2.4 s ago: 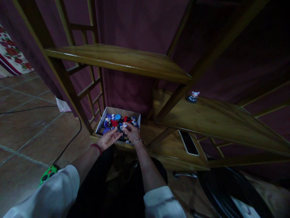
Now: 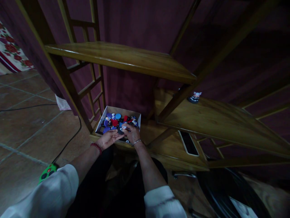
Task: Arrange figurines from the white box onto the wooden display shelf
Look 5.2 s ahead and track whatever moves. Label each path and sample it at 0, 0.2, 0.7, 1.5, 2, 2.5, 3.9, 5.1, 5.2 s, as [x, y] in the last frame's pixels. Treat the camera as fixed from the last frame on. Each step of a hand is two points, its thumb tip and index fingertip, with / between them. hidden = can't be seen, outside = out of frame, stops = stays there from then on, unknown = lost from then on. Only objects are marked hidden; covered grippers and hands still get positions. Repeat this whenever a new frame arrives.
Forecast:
left hand: [118, 131]/[118, 131] [118, 131]/[119, 131] [118, 132]/[117, 132] [117, 131]/[115, 131] [117, 132]/[116, 131] [117, 132]/[116, 132] [118, 131]/[118, 128] stops

